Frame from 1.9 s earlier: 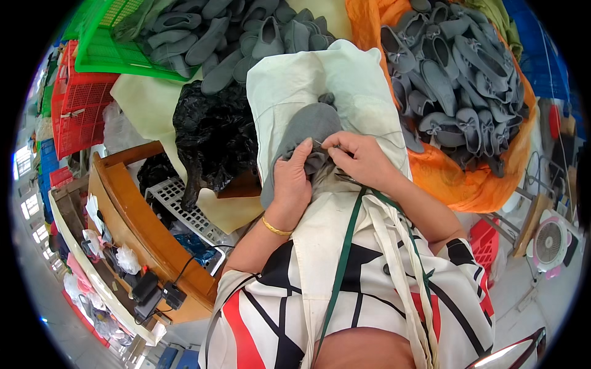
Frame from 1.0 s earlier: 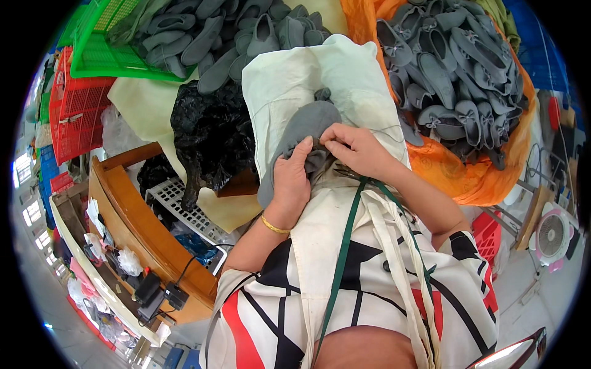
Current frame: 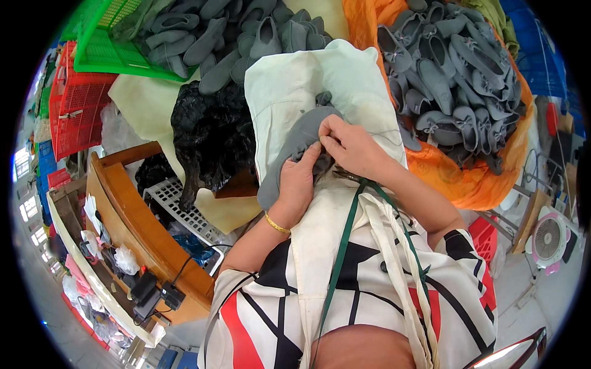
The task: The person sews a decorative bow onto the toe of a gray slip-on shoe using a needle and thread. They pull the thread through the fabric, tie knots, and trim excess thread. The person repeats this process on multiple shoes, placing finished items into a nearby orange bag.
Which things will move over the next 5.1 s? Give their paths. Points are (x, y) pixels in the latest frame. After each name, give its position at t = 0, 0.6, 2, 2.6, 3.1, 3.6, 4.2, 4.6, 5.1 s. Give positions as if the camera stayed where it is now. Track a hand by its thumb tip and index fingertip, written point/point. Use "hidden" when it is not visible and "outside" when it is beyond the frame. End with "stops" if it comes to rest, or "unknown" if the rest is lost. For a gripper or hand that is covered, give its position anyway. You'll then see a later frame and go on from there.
gray slip-on shoe with bow: (295, 148) (278, 136) (326, 125) (323, 123) (323, 119) (323, 120) stops
sewing needle with thread: (319, 140) (344, 118) (364, 147) hidden hidden hidden (363, 125) (335, 145) (326, 145)
left hand: (317, 144)/(322, 140) (330, 141)/(327, 145) (330, 159)/(324, 146) (328, 157)/(326, 145) (322, 154)/(318, 146) (321, 150)/(320, 144) (318, 141)/(327, 146) (314, 137)/(324, 141) (312, 141)/(320, 143)
right hand: (326, 137)/(329, 134) (347, 103)/(345, 109) (369, 150)/(373, 149) (340, 155)/(342, 147) (328, 144)/(333, 138) (326, 151)/(333, 141) (369, 127)/(364, 128) (346, 153)/(342, 151) (340, 153)/(333, 146)

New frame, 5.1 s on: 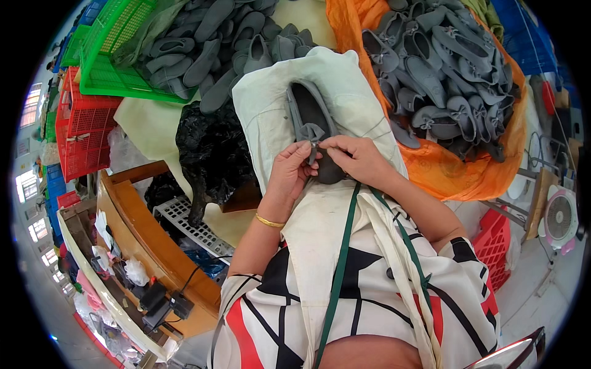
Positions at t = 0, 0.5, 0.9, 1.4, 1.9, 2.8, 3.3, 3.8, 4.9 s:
sewing needle with thread: (318, 146) (317, 145) (319, 146) (327, 152) (330, 154) (329, 153) (326, 150) (323, 147) (505, 87)
left hand: (304, 144)/(313, 146) (305, 144)/(313, 146) (308, 145)/(317, 144) (318, 151)/(319, 146) (324, 151)/(324, 148) (321, 151)/(322, 146) (327, 156)/(328, 152) (322, 158)/(321, 156) (321, 178)/(321, 170)
right hand: (332, 152)/(325, 147) (331, 151)/(325, 146) (334, 152)/(324, 147) (334, 155)/(330, 157) (332, 155)/(332, 156) (333, 155)/(329, 154) (325, 155)/(321, 139) (323, 155)/(324, 153) (524, 92)/(524, 102)

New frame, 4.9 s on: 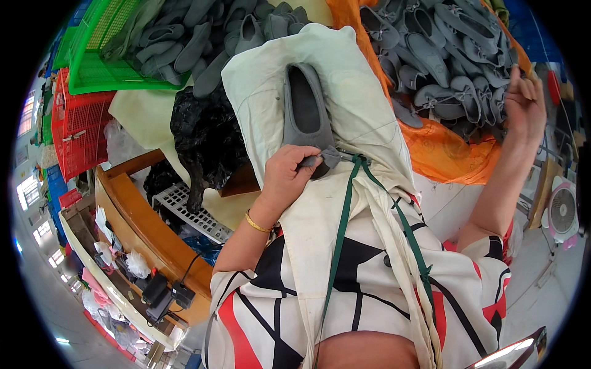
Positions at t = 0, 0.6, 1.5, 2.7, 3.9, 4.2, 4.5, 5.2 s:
sewing needle with thread: (513, 70) (366, 91) (321, 147) (314, 144) (496, 11) (325, 89) (316, 146) (318, 150)
left hand: (317, 161)/(316, 153) (313, 160)/(312, 152) (310, 167)/(314, 157) (313, 167)/(316, 157) (314, 157)/(312, 148) (313, 156)/(308, 146) (309, 158)/(305, 148) (309, 156)/(306, 150)
right hand: (533, 78)/(533, 88) (376, 93)/(370, 92) (335, 147)/(328, 145) (320, 144)/(322, 139) unknown

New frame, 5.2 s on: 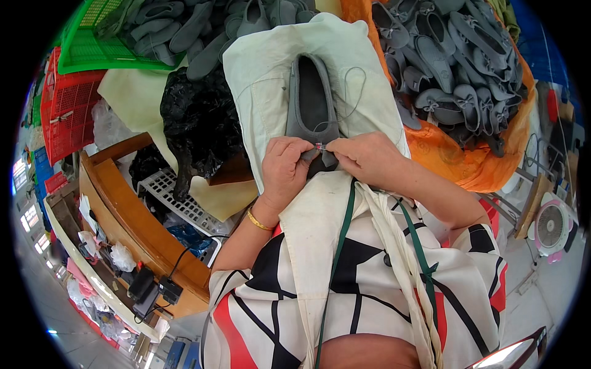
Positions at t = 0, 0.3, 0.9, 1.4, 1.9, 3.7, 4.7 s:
gray slip-on shoe with bow: (312, 113) (312, 112) (311, 112) (309, 111) (306, 113) (309, 115) (277, 116)
sewing needle with thread: (323, 148) (322, 146) (320, 144) (319, 138) (314, 107) (317, 99) (311, 70)
left hand: (312, 153)/(310, 146) (312, 153)/(310, 147) (310, 160)/(313, 148) (308, 164)/(316, 152) (307, 160)/(314, 146) (306, 159)/(290, 160) (245, 89)/(234, 101)
right hand: (340, 155)/(337, 152) (340, 159)/(340, 154) (327, 148)/(331, 142) (325, 134)/(332, 137) (316, 95)/(317, 109) (318, 113)/(333, 115) (319, 73)/(319, 68)

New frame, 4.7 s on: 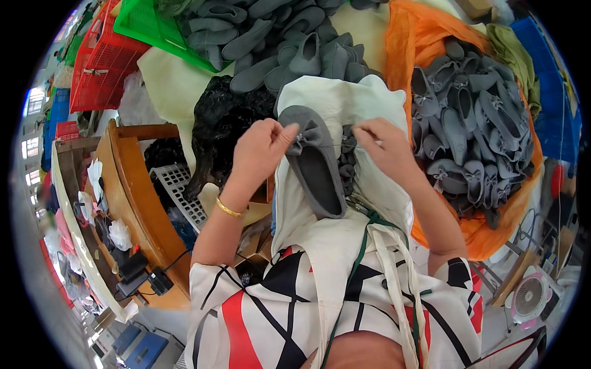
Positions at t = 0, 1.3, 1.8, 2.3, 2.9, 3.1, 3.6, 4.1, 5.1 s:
sewing needle with thread: (354, 130) (334, 145) (328, 127) (356, 138) (353, 142) (314, 143) (310, 142) (309, 142) (307, 138)
left hand: (294, 129)/(279, 135) (296, 132)/(296, 142) (297, 126)/(292, 135) (295, 133)/(295, 127) (307, 131)/(293, 129) (301, 134)/(297, 135) (298, 131)/(295, 135) (297, 131)/(296, 135) (299, 129)/(300, 134)
right hand: (360, 135)/(360, 129) (335, 147)/(347, 144) (361, 96)/(360, 119) (378, 131)/(366, 141) (361, 149)/(358, 144) (323, 147)/(322, 149) (321, 152)/(319, 149) (316, 150)/(319, 146) (319, 147)/(317, 141)

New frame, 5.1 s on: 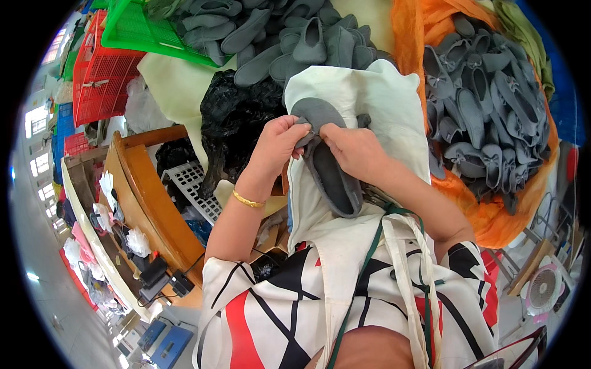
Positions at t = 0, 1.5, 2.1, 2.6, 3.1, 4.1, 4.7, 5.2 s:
gray slip-on shoe with bow: (326, 159) (331, 158) (333, 156) (325, 156) (340, 192) (341, 188) (345, 190) (348, 195)
sewing needle with thread: (317, 134) (435, 90) (328, 95) hidden hidden hidden hidden hidden
left hand: (308, 124)/(309, 130) (307, 125)/(304, 116) (317, 142)/(307, 122) (309, 133)/(321, 116) (343, 161)/(358, 154) (346, 157)/(360, 151) (351, 161)/(360, 152) (360, 166)/(367, 158)
right hand: (330, 142)/(328, 136) (452, 91)/(456, 80) (334, 88)/(337, 95) (359, 121)/(355, 138) (385, 166)/(378, 180) (381, 180)/(375, 192) (384, 170)/(378, 181) (393, 164)/(394, 177)

